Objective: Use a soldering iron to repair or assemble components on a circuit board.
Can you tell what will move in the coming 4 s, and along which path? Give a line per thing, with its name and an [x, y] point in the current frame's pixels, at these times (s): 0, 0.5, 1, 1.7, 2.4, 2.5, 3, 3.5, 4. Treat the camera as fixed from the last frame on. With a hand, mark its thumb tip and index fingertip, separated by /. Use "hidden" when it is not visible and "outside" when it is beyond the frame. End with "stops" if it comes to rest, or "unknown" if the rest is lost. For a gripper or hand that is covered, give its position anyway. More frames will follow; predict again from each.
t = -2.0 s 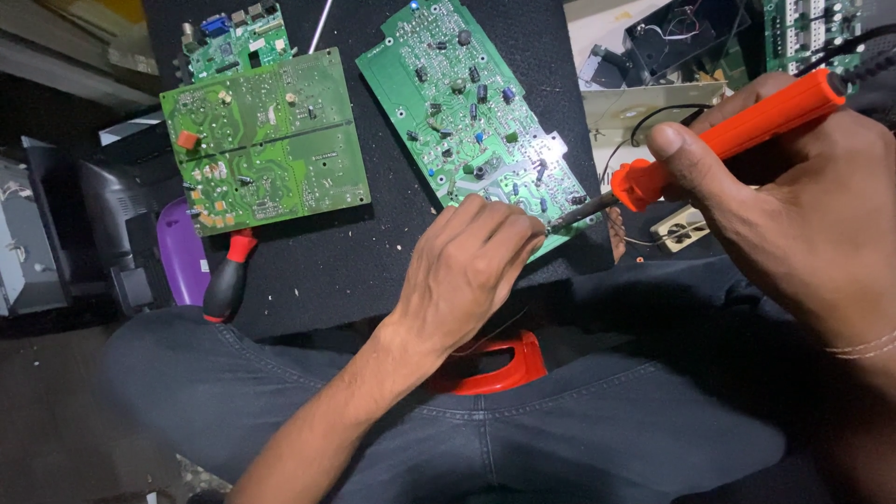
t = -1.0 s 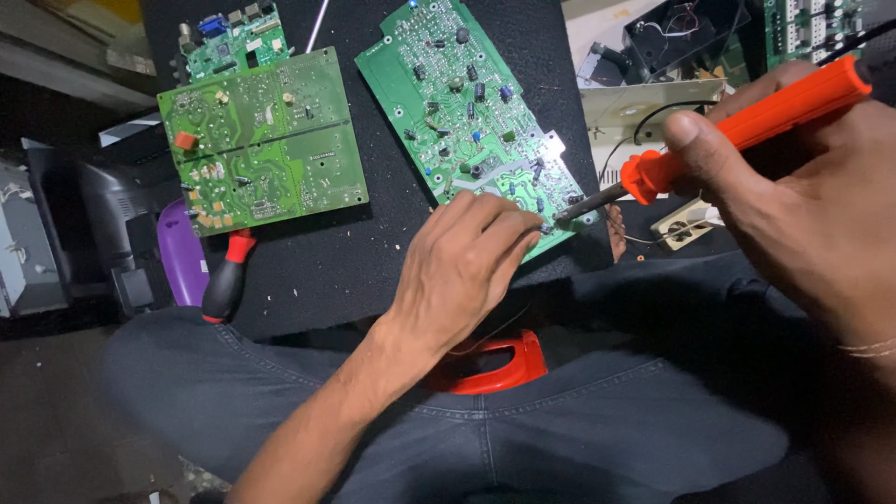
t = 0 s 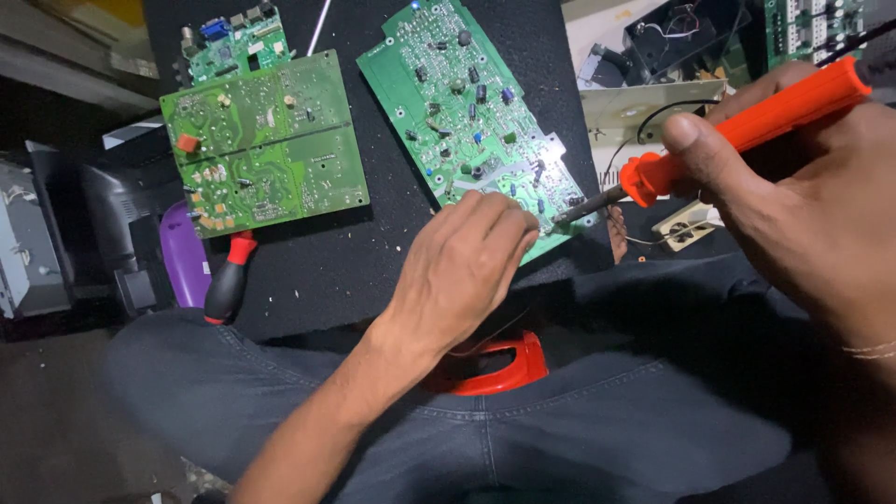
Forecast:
orange soldering iron: [680, 165] [665, 168] [664, 168] [666, 171] [665, 171] [665, 171] [666, 171] [673, 167] [661, 176]
right hand: [667, 119]/[710, 139] [656, 129]/[695, 149] [651, 129]/[691, 148] [657, 131]/[697, 148] [653, 135]/[689, 141] [654, 133]/[694, 142] [656, 132]/[695, 147] [666, 127]/[706, 139] [651, 136]/[689, 147]

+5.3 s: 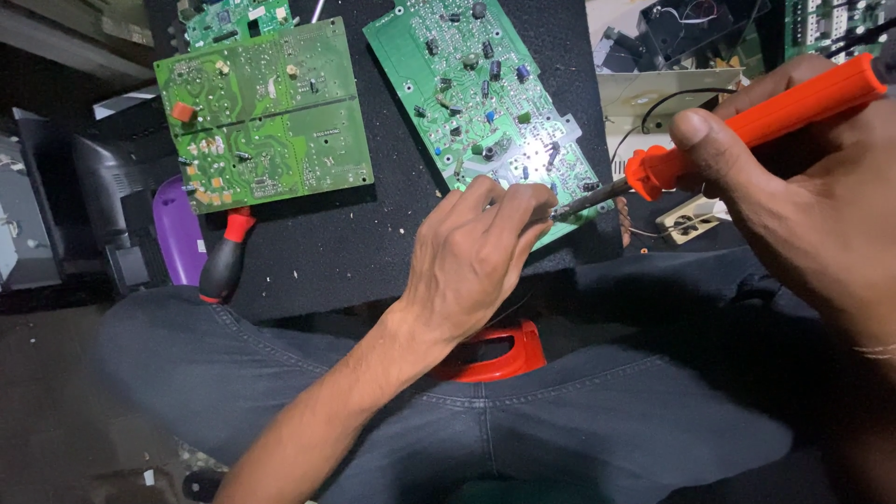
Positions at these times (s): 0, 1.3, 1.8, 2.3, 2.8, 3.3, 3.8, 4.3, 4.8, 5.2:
orange soldering iron: [685, 157] [720, 136] [720, 139] [724, 135] [726, 136] [727, 137] [733, 136] [729, 142] stops
left hand: [546, 217]/[542, 205] [544, 211]/[543, 207] [543, 209]/[547, 207] [518, 204]/[546, 209] [517, 202]/[546, 210] [531, 206]/[548, 212] [528, 212]/[540, 196] [509, 221]/[537, 208] [541, 222]/[534, 216] [538, 219]/[532, 221]
right hand: [675, 117]/[713, 132] [731, 82]/[770, 101] [731, 82]/[771, 100] [734, 76]/[769, 102] [734, 78]/[772, 96] [736, 81]/[780, 92] [751, 87]/[774, 101] [751, 85]/[765, 102] [747, 106]/[751, 114] [747, 109]/[759, 107]

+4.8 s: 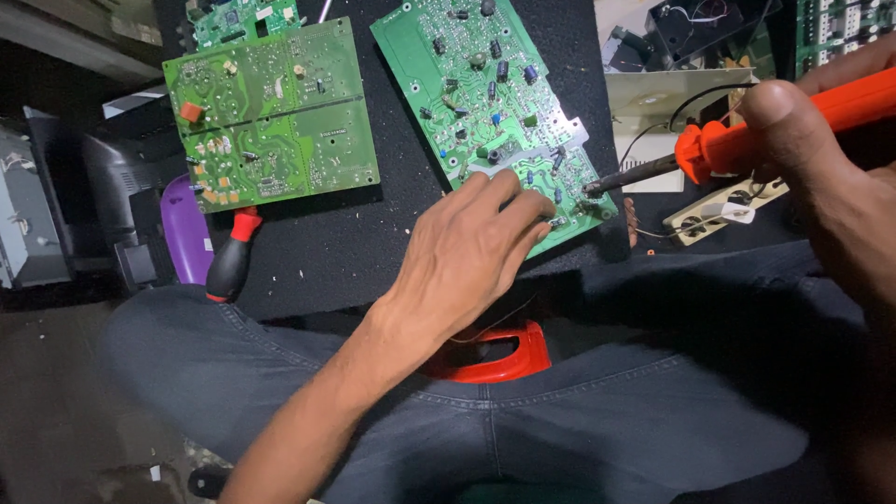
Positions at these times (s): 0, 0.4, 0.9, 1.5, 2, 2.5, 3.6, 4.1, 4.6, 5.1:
orange soldering iron: [732, 146] [733, 146] [738, 144] [764, 127] [769, 106] [772, 89] [835, 132] [814, 132] [800, 149] [792, 123]
left hand: [545, 222]/[538, 215] [542, 218]/[536, 220] [537, 219]/[533, 224] [518, 231]/[524, 215] [428, 223]/[431, 214] [495, 264]/[464, 244] [474, 232]/[475, 227] [461, 215]/[473, 213] [445, 207]/[459, 203] [453, 218]/[459, 187]
right hand: [754, 106]/[759, 113] [754, 109]/[767, 107] [754, 80]/[780, 106] [807, 81]/[819, 88] unknown

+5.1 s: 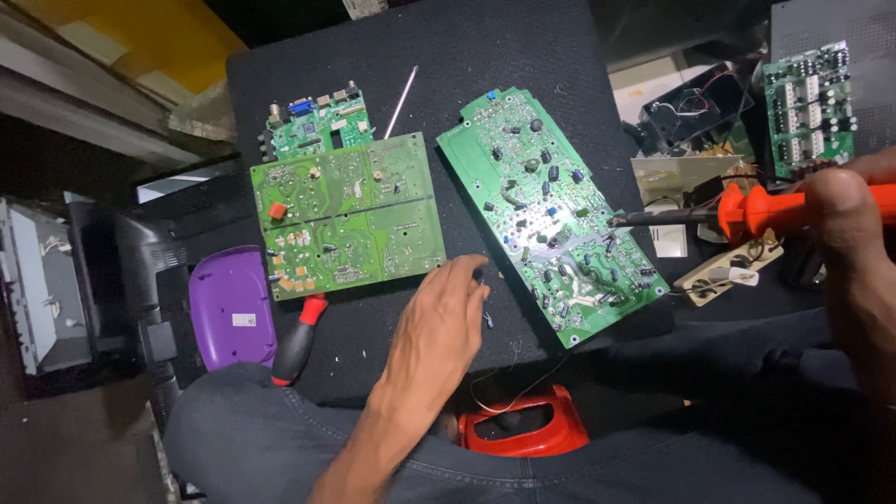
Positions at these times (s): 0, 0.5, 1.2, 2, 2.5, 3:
orange soldering iron: [764, 211] [739, 177] [736, 168] [744, 167] [733, 160] [706, 149]
left hand: [480, 290]/[483, 262] [483, 298]/[486, 286] [484, 298]/[486, 283] [488, 296]/[486, 290] [490, 295]/[488, 291] [487, 290]/[485, 298]
right hand: [829, 177]/[814, 191] [772, 140]/[796, 145] [756, 129]/[797, 129] [770, 130]/[801, 128] [757, 125]/[781, 137] [722, 118]/[761, 110]

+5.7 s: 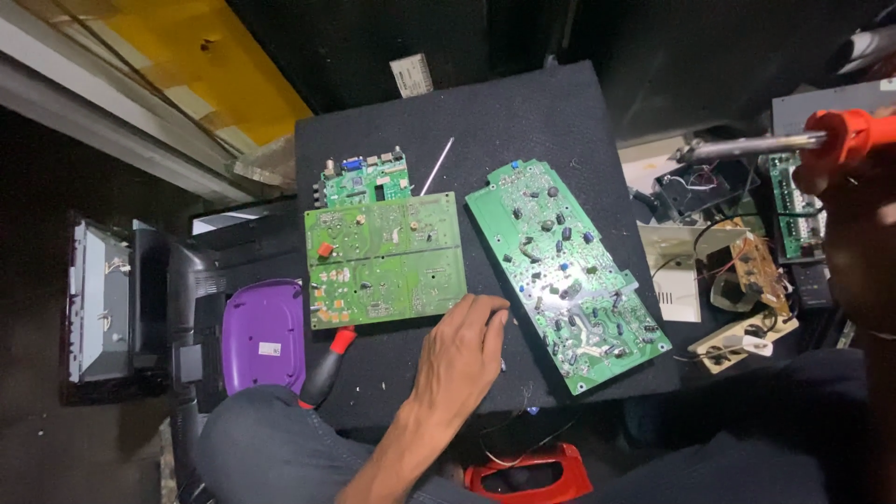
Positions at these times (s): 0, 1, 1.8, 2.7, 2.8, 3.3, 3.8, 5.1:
orange soldering iron: [832, 140] [844, 142] [795, 175] [720, 175] [726, 164] [699, 162] [791, 214] [863, 316]
left hand: [498, 315]/[504, 306] [501, 307]/[516, 312] [499, 324]/[513, 320] [458, 351]/[470, 330] [453, 349]/[466, 328] [466, 356]/[462, 348] [460, 352]/[470, 341] [437, 339]/[463, 329]
right hand: [873, 153]/[838, 142] [849, 157]/[840, 155] [822, 176]/[781, 171] [769, 128]/[752, 148] [775, 124]/[757, 142] [742, 111]/[731, 142] [821, 213]/[820, 190] [623, 463]/[636, 462]

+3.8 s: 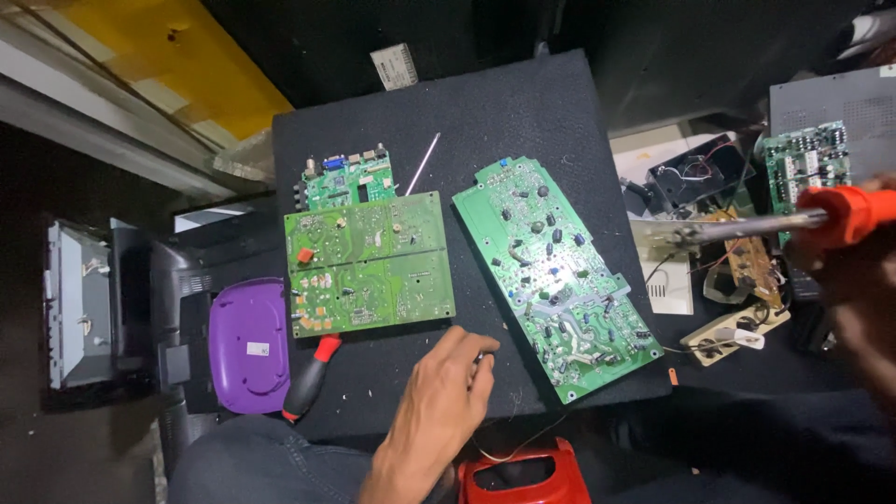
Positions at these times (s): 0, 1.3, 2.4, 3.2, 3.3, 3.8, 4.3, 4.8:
orange soldering iron: [832, 217] [876, 310] [783, 285] [738, 271] [736, 271] [713, 251] [677, 226] [709, 241]
left hand: [488, 363]/[496, 349] [464, 350]/[490, 338] [483, 348]/[498, 336] [485, 350]/[496, 340] [485, 349]/[496, 339] [490, 346]/[494, 326] [488, 343]/[492, 331] [492, 341]/[495, 324]
right hand: [865, 217]/[864, 192] [632, 454]/[644, 453] [844, 241]/[803, 278] [794, 229]/[777, 246] [793, 230]/[776, 245] [764, 208]/[749, 224] [713, 188]/[714, 200] [752, 199]/[744, 213]

